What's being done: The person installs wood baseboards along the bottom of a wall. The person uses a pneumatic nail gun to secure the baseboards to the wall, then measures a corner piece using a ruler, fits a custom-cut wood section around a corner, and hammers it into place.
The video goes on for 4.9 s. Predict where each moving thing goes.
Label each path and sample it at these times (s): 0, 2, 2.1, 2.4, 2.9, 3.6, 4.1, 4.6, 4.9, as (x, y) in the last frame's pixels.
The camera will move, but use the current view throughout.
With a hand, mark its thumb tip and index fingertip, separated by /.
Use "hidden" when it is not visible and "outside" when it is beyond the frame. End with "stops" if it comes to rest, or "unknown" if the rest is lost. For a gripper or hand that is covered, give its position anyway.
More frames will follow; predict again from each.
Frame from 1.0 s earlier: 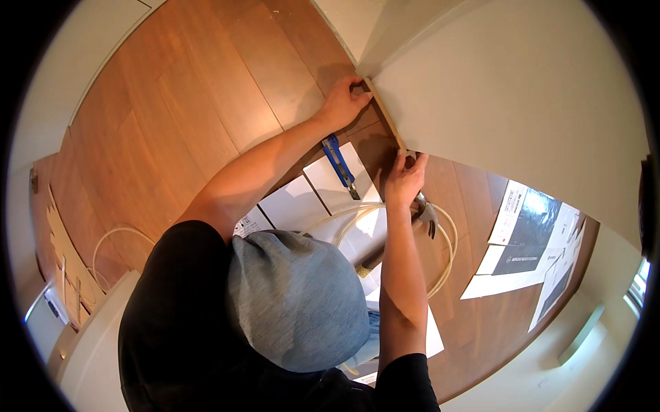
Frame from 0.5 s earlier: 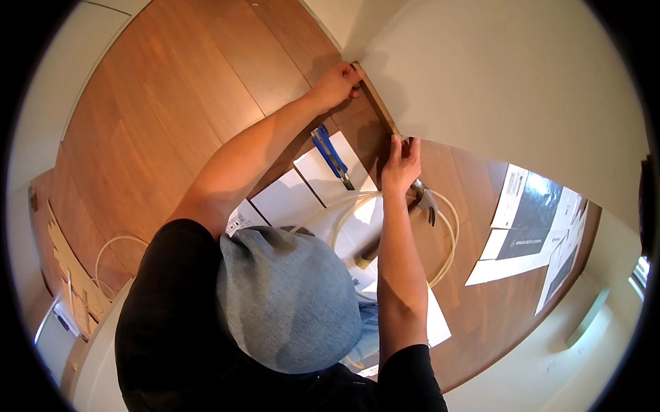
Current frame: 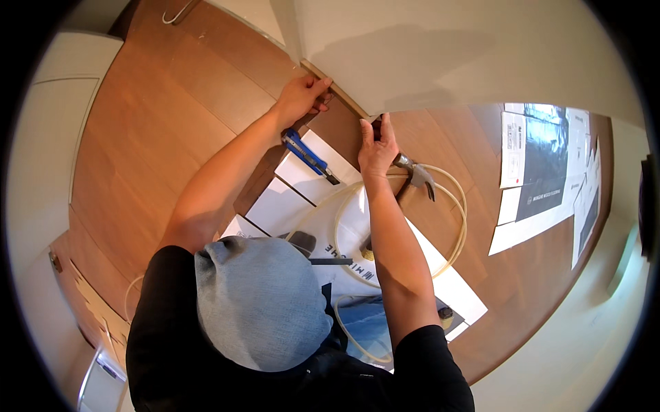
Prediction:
short wood baseboard strip: (337, 91) (340, 81) (340, 81) (340, 81) (334, 91) (346, 100) (334, 105) (337, 98) (333, 93)
left hand: (332, 79)/(327, 92) (319, 207)/(317, 197) (325, 201)/(319, 191) (333, 138)/(335, 123) (320, 93)/(333, 83) (331, 101)/(343, 97) (309, 93)/(316, 83) (309, 87)/(314, 77) (306, 81)/(312, 71)
right hand: (365, 119)/(385, 108) (381, 331)/(393, 322) (390, 323)/(401, 315) (395, 311)/(406, 303) (380, 190)/(399, 172) (368, 129)/(373, 120) (360, 135)/(364, 123) (365, 128)/(371, 115) (362, 123)/(390, 105)

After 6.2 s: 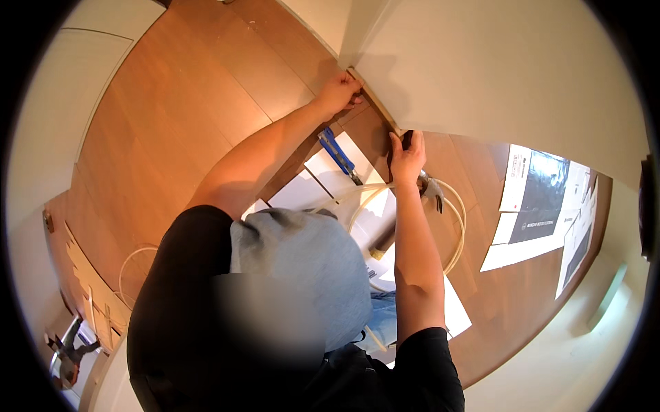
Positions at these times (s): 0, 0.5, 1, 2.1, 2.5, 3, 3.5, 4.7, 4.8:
short wood baseboard strip: (375, 101) (378, 103) (378, 100) (376, 101) (376, 100) (368, 97) (356, 105) (368, 97) (372, 100)
claw hammer with wooden handle: (409, 209) (409, 209) (409, 209) (409, 209) (409, 209) (409, 209) (409, 209) (373, 204) (372, 192)
left hand: (365, 81)/(359, 86) (364, 79)/(359, 86) (364, 78)/(360, 87) (381, 102)/(373, 112) (376, 97)/(369, 106) (362, 91)/(355, 99) (344, 89)/(343, 97) (365, 96)/(358, 107) (370, 95)/(364, 107)
right hand: (396, 135)/(413, 125) (394, 136)/(416, 122) (395, 135)/(418, 121) (393, 136)/(415, 123) (391, 139)/(420, 123) (418, 230)/(431, 223) (405, 228)/(414, 222) (362, 207)/(371, 196) (365, 197)/(374, 189)

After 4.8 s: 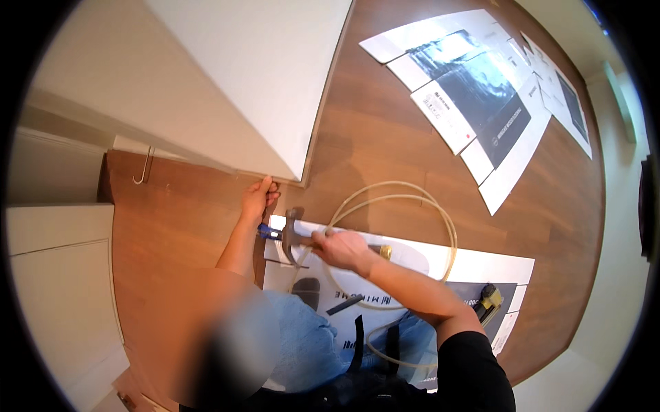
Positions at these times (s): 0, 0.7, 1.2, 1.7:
claw hammer with wooden handle: (318, 243) (314, 225) (317, 221) (335, 238)
right hand: (315, 251)/(320, 239) (313, 232)/(318, 218) (315, 229)/(319, 216) (334, 246)/(337, 231)

